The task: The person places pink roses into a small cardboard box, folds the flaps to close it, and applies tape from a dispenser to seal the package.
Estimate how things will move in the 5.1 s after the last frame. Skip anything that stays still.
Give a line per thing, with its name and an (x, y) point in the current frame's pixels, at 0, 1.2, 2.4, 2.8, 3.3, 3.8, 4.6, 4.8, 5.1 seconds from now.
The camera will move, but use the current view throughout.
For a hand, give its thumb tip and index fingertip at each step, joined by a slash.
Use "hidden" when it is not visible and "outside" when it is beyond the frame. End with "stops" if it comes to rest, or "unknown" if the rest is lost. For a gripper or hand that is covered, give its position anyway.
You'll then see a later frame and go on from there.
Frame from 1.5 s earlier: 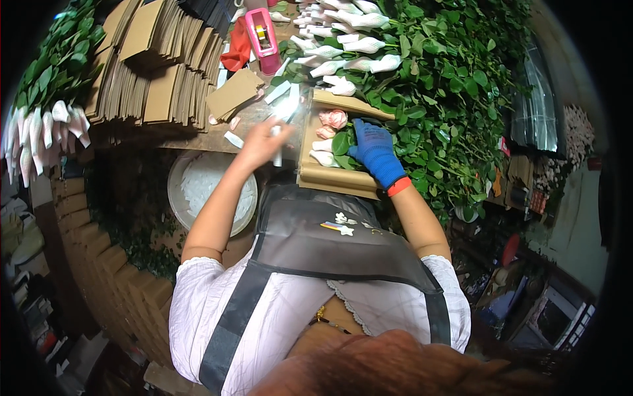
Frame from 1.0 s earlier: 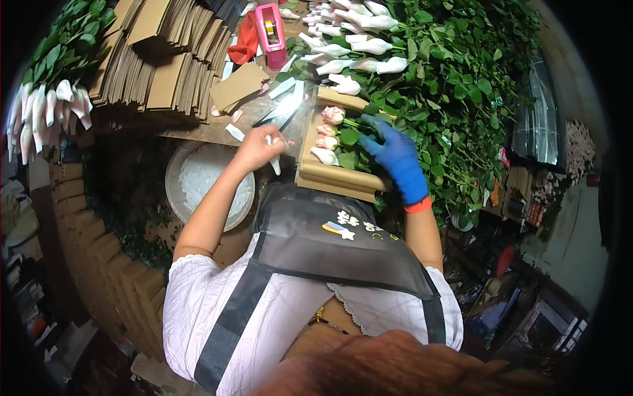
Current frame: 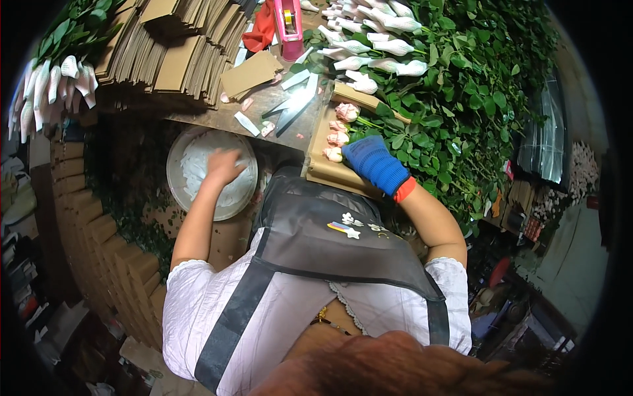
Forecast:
corrugated cardboard wrapper: (336, 172) (336, 172) (336, 172) (336, 172) (336, 172) (336, 176) (356, 135) (354, 148) (360, 139)
left hand: (245, 166)/(239, 158) (334, 162)/(334, 113) (342, 137)/(330, 108) (343, 130)/(334, 114) (342, 130)/(335, 113) (334, 130)/(326, 118) (308, 100)/(313, 67) (346, 135)/(364, 120) (352, 146)/(367, 122)
right hand: (349, 159)/(354, 155) (350, 148)/(356, 143) (354, 128)/(357, 125) (363, 126)/(359, 113) (356, 125)/(358, 109) (374, 205)/(378, 205) (359, 154)/(367, 147) (356, 145)/(365, 131) (355, 161)/(361, 158)

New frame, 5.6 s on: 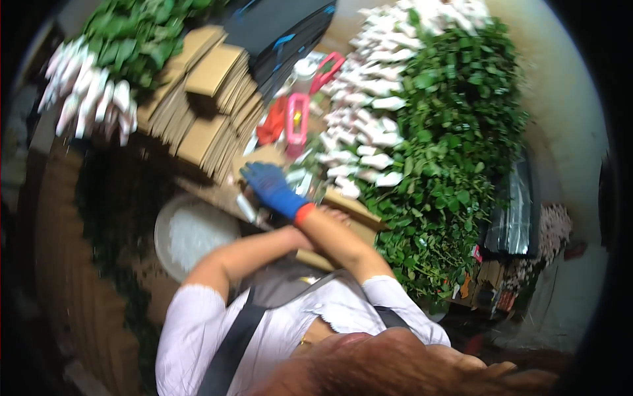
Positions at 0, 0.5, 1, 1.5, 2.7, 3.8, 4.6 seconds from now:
corrugated cardboard wrapper: (354, 226) (354, 229) (348, 238) stops
small cardboard divider: (259, 162) (264, 165) (329, 231) (329, 229) (336, 232) (353, 232) (353, 232)
long-stemmed pink rose: hidden hidden hidden hidden (414, 195) (366, 269) (364, 268)
left hand: (333, 245)/(348, 224) (332, 246)/(347, 223) (327, 241)/(338, 227) (320, 237)/(325, 232) (312, 237)/(318, 232) (315, 251)/(320, 241) (312, 253)/(317, 244)
right hand: (251, 183)/(243, 170) (262, 177)/(259, 173) (337, 235)/(339, 239) (330, 232)/(334, 239) (437, 205)/(439, 197) (452, 190)/(457, 180) (405, 231)/(408, 222)

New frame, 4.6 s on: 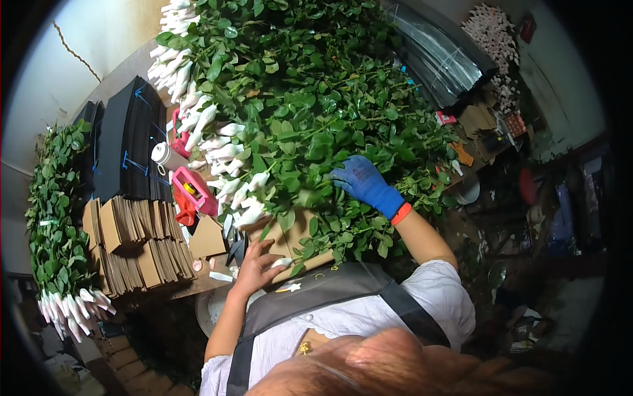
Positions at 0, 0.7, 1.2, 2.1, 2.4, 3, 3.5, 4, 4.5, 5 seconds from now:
long-stemmed pink rose: (336, 241) (335, 239) (337, 240) (334, 240) (335, 239) (336, 241) (321, 254) stops
long-stemmed pink rose: (315, 178) (282, 99) (310, 183) (306, 191) (307, 178) (271, 136) (327, 234) (328, 234) (322, 240) (322, 240)
long-stemmed pink rose: hidden hidden hidden hidden hidden hidden hidden (287, 127) (336, 218) (326, 223)
left hand: (283, 270)/(281, 259) (281, 270)/(279, 259) (282, 270)/(278, 258) (284, 269)/(280, 259) (284, 269)/(281, 258) (282, 270)/(280, 259) (282, 270)/(277, 249) (279, 258)/(277, 249) (280, 257)/(261, 226) (279, 252)/(275, 236)
right hand: (336, 181)/(330, 173) (312, 101)/(308, 90) (326, 157)/(304, 150) (337, 175)/(318, 161) (330, 169)/(317, 154) (316, 130)/(303, 120) (344, 193)/(340, 185) (307, 114)/(305, 100) (364, 209)/(361, 205) (327, 134)/(324, 123)

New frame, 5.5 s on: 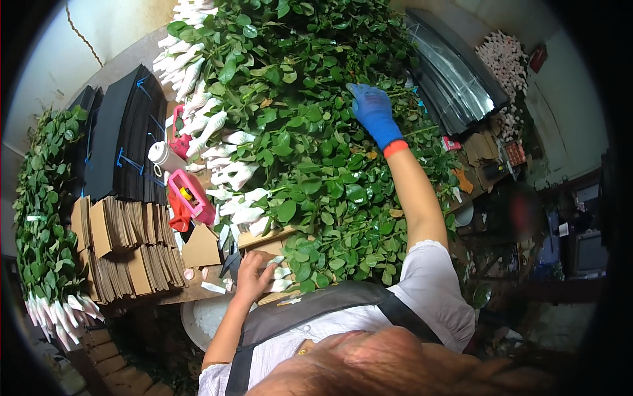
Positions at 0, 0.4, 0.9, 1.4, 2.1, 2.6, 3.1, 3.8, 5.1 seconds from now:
long-stemmed pink rose: (322, 261) (322, 261) (322, 261) (322, 261) hidden hidden hidden hidden (306, 258)
long-stemmed pink rose: (324, 246) (322, 241) (324, 242) hidden hidden hidden hidden hidden (290, 247)
long-stemmed pink rose: (331, 114) (344, 88) (367, 137) (339, 234) (327, 240) (328, 234) hidden hidden hidden
long-stemmed pink rose: hidden hidden hidden hidden (340, 84) (342, 121) (324, 238) (297, 236) (287, 239)
white mesh bud sleeves: hidden hidden hidden hidden hidden hidden hidden (269, 243) (236, 278)
left hand: (274, 267)/(270, 260) (274, 265)/(272, 259) (273, 261)/(272, 255) (276, 260)/(266, 240) (276, 262)/(269, 244) (274, 260)/(263, 240) (273, 262)/(268, 240) (267, 239)/(265, 240) (235, 264)/(238, 270)
right hand: (353, 100)/(351, 88) (377, 66)/(375, 55) (438, 109)/(432, 96) (381, 222)/(375, 218) (387, 70)/(392, 58) (424, 121)/(419, 105) (388, 204)/(377, 182) (293, 238)/(295, 226) (296, 253)/(292, 229)

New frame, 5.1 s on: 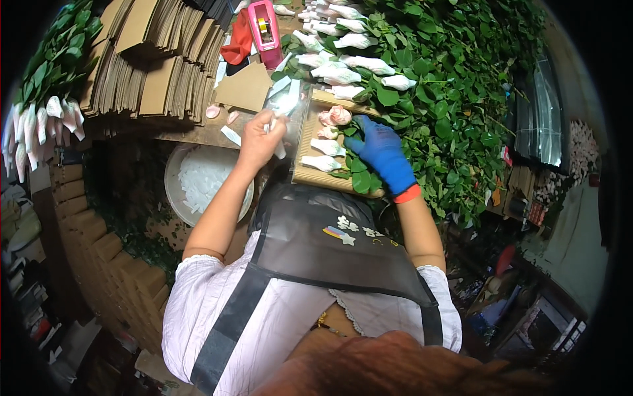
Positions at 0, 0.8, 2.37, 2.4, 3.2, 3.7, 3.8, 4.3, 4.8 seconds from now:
long-stemmed pink rose: (362, 176) (362, 176) (347, 167) stops
long-stemmed pink rose: (356, 154) (349, 148) (345, 148) (345, 148) (342, 152) stops
white mesh bud sleeves: (276, 135) (255, 144) hidden hidden hidden hidden hidden hidden hidden
left hand: (285, 119)/(284, 127) (264, 124)/(265, 136) (316, 166)/(316, 119) (319, 168)/(317, 119) (327, 156)/(319, 122) (329, 143)/(322, 131) (330, 143)/(322, 132) (330, 141)/(318, 112) (328, 128)/(319, 117)
right hand: (350, 143)/(359, 119) (348, 152)/(357, 118) (340, 167)/(342, 163) (340, 166)/(342, 163) (342, 142)/(349, 136) (347, 145)/(352, 124) (343, 142)/(346, 122) (343, 134)/(348, 131) (348, 139)/(351, 136)

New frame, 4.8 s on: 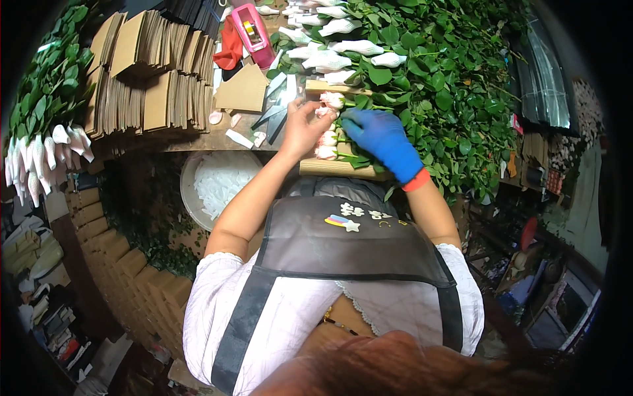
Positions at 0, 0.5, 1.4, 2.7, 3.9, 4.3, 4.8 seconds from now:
corrugated cardboard wrapper: (338, 164) (338, 164) (338, 164) (338, 140) (354, 133) (358, 131) (348, 128)
small cardboard divider: (241, 89) (241, 89) (248, 81) (338, 125) hidden hidden hidden
left hand: (330, 117)/(320, 108) (331, 121)/(320, 111) (240, 95)/(246, 81) (333, 144)/(341, 104) (340, 145)/(348, 129) stops
right hand: (351, 125)/(354, 121) (344, 119)/(336, 102) (350, 132)/(348, 108) (360, 175)/(362, 147) (346, 105)/(357, 72) (339, 93)/(357, 83) (353, 115)/(338, 105)

